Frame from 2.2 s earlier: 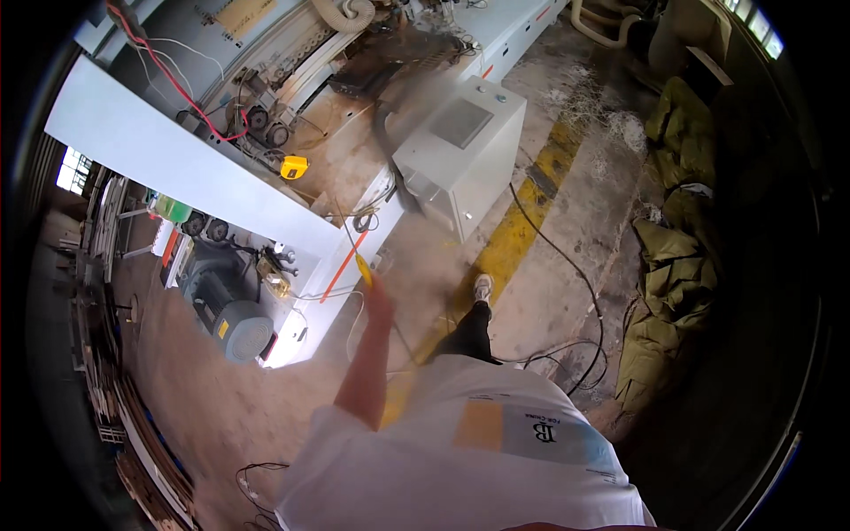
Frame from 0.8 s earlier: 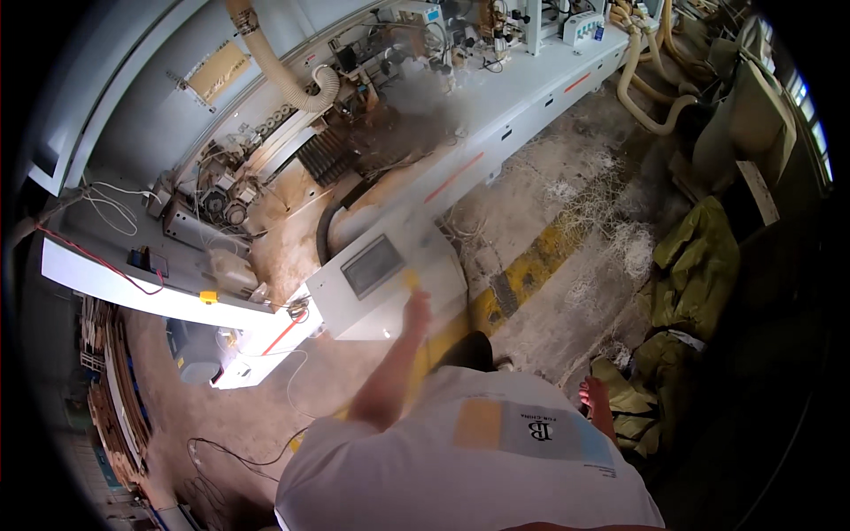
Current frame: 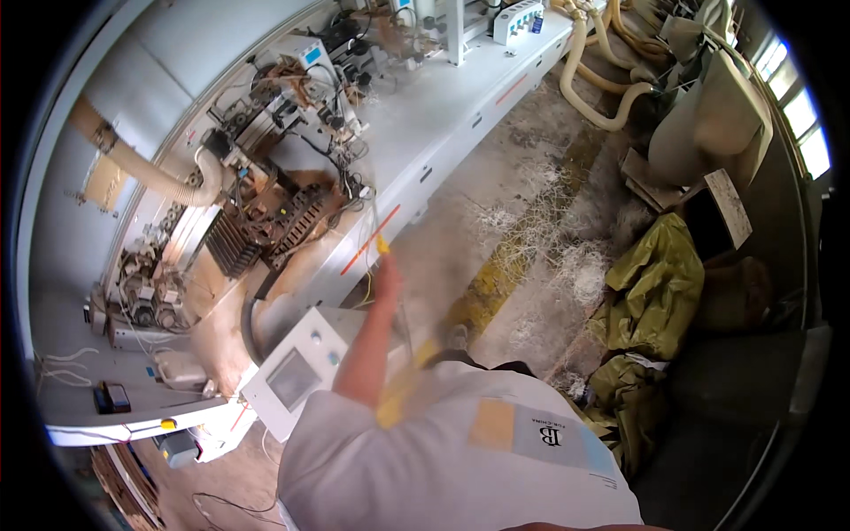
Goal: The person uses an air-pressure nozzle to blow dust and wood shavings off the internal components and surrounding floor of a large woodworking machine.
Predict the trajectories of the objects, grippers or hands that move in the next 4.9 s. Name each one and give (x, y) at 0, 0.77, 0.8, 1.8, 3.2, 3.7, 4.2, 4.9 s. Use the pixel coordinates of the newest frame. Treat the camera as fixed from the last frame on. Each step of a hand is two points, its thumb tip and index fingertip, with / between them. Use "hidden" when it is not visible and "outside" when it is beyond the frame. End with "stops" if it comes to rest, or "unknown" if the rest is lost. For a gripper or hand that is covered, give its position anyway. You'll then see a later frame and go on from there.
yellow air blow gun: (381, 244) (315, 178) (307, 176) (448, 129) outside (555, 43) (580, 18) outside
black air hose: (404, 325) (382, 231) (377, 228) hidden (539, 31) (566, 38) (589, 46) (578, 5)
left hand: (384, 253)/(398, 262) (315, 183)/(336, 183) (307, 177)/(329, 177) (451, 134)/(459, 148) outside/(526, 7) (559, 44)/(560, 55) (587, 20)/(579, 25) outside
right hand: (556, 400)/(555, 401) (578, 267)/(579, 270) (575, 261)/(576, 264) (576, 253)/(572, 257) (636, 127)/(635, 129) (637, 142)/(636, 143) (654, 113)/(654, 115) (649, 102)/(648, 106)

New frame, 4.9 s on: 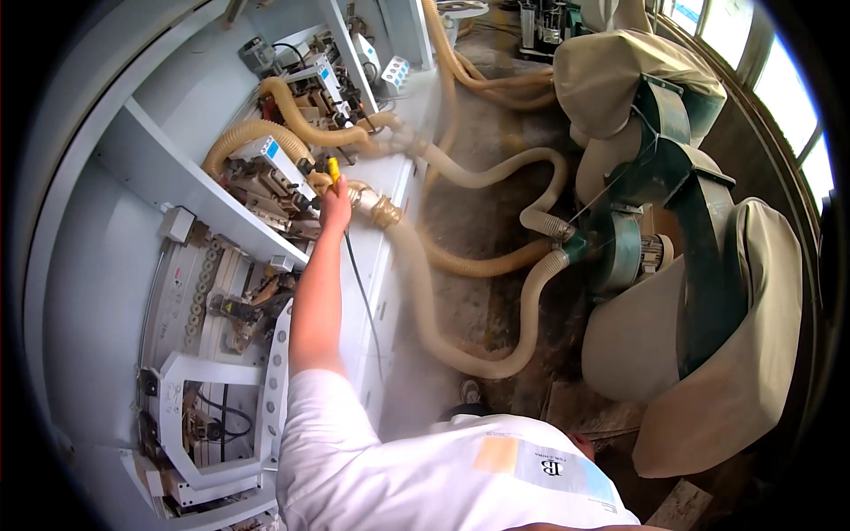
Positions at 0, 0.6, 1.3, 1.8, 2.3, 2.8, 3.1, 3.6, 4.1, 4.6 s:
yellow air blow gun: (333, 171) (340, 159) (360, 328) (397, 460) outside outside outside outside outside outside
black air hose: (365, 299) (365, 277) (389, 402) (413, 474) outside outside outside outside (410, 520) outside
left hand: (343, 176)/(342, 188) (349, 165)/(347, 178) (367, 335)/(370, 345) (410, 461)/(419, 455) outside/(433, 529) outside outside outside outside outside
right hand: (568, 437)/(568, 436) (574, 435)/(572, 435) (573, 398)/(571, 403) (543, 400)/(544, 404) (510, 436)/(514, 434) (509, 482)/(511, 477) (487, 484)/(490, 480) outside (506, 423)/(511, 416) (464, 452)/(471, 445)

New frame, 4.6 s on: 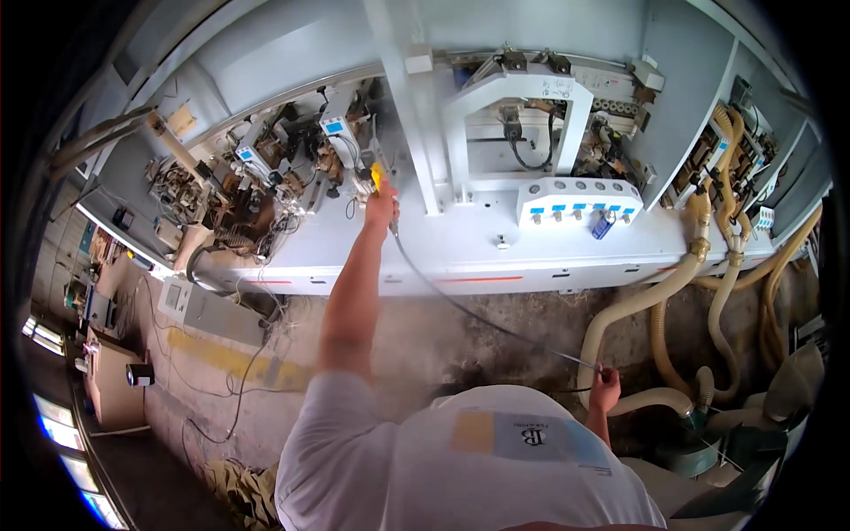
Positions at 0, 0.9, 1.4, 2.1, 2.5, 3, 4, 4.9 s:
yellow air blow gun: (379, 175) (472, 154) (508, 151) (430, 163) (453, 81) (600, 201) (473, 231) (281, 227)
black air hose: (485, 321) (506, 360) (501, 333) (504, 320) (514, 301) (478, 385) (544, 461) (406, 394)
left hand: (385, 177)/(397, 195) (477, 165)/(479, 178) (509, 159)/(507, 169) (441, 164)/(436, 178) (467, 89)/(468, 106) (603, 207)/(585, 226) (483, 240)/(478, 250) (287, 228)/(299, 240)
right hand: (598, 368)/(602, 373) (555, 422)/(556, 431) (537, 444)/(542, 447) (534, 442)/(535, 447) (524, 432)/(529, 437) (524, 460)/(522, 464) (566, 458)/(560, 459) (596, 376)/(583, 375)

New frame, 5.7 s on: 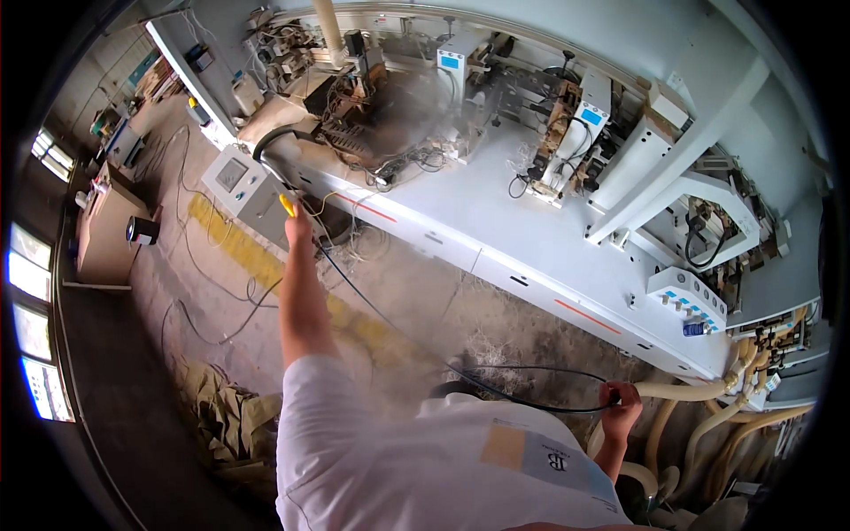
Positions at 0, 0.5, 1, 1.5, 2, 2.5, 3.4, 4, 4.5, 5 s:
yellow air blow gun: (288, 206) (417, 288) (269, 280) (433, 317) (492, 317) (589, 392) (644, 403) (696, 413) (749, 363) (738, 359)
black air hose: (471, 380) (494, 394) (492, 392) (503, 394) (535, 417) (601, 460) (651, 475) (692, 456) (722, 466) (726, 458)
left hand: (297, 198)/(308, 215) (422, 294)/(414, 305) (279, 274)/(290, 289) (439, 323)/(427, 327) (496, 329)/(482, 325) (587, 402)/(573, 397) (645, 413)/(631, 405) (698, 418)/(689, 409) (749, 372)/(738, 373) (741, 359)/(734, 366)
right hand: (612, 393)/(611, 391) (596, 368)/(600, 365) (580, 364)/(584, 361) (578, 365)/(583, 360) (613, 431)/(617, 427) (644, 488)/(645, 492) (683, 494)/(682, 496) (702, 481)/(704, 479) (734, 479)/(732, 480) (739, 466)/(738, 467)

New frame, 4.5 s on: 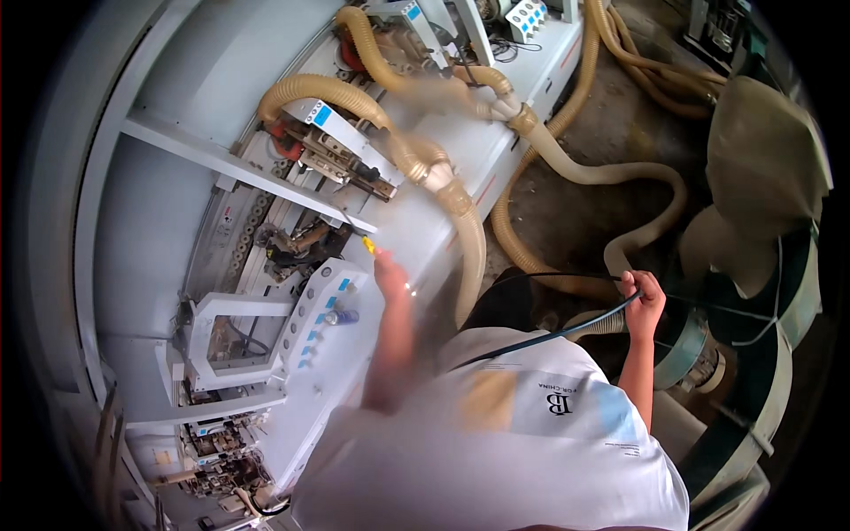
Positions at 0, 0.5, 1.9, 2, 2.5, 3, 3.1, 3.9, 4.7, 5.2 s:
yellow air blow gun: (369, 246) (388, 232) (303, 158) (300, 168) (351, 209) (383, 208) (384, 209) (473, 194) (437, 144) (438, 119)
black air hose: (545, 339) (563, 281) (454, 158) (454, 163) (496, 195) (506, 208) (503, 207) (564, 183) (566, 174) (517, 156)
left hand: (379, 250)/(395, 253) (386, 228)/(408, 226) (299, 155)/(320, 159) (303, 160)/(323, 166) (347, 204)/(368, 204) (375, 210)/(393, 199) (377, 212)/(395, 201) (475, 194)/(486, 203) (436, 139)/(453, 149) (440, 115)/(459, 122)
right hand: (625, 275)/(628, 277) (624, 207)/(627, 208) (543, 117)/(543, 114) (538, 117)/(537, 114) (531, 119)/(530, 117) (543, 131)/(545, 129) (544, 134)/(546, 131) (546, 138)/(547, 139) (567, 137)/(569, 138) (564, 137)/(564, 137)

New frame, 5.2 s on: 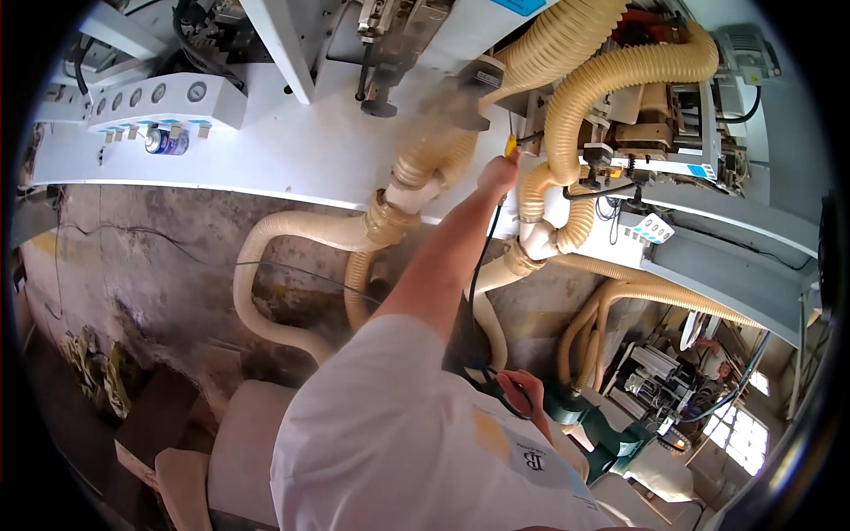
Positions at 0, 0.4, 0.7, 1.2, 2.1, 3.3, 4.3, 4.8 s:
yellow air blow gun: (511, 146) (505, 147) (507, 140) (533, 126) (600, 55) (561, 66) (662, 286) (558, 308)
black air hose: (471, 305) (463, 318) (463, 389) (461, 396) (506, 304) (517, 298) (538, 416) (529, 416)
left hand: (519, 151)/(510, 178) (514, 154)/(511, 180) (514, 159)/(509, 171) (533, 137)/(531, 153) (608, 70)/(583, 72) (576, 71)/(559, 87) (659, 293)/(639, 299) (558, 323)/(538, 320)
right hand: (502, 378)/(503, 373) (501, 379)/(502, 374) (497, 380)/(498, 375) (501, 385)/(502, 382) (499, 393)/(501, 392) (514, 387)/(515, 383) (581, 405)/(577, 402) (577, 401)/(573, 398)

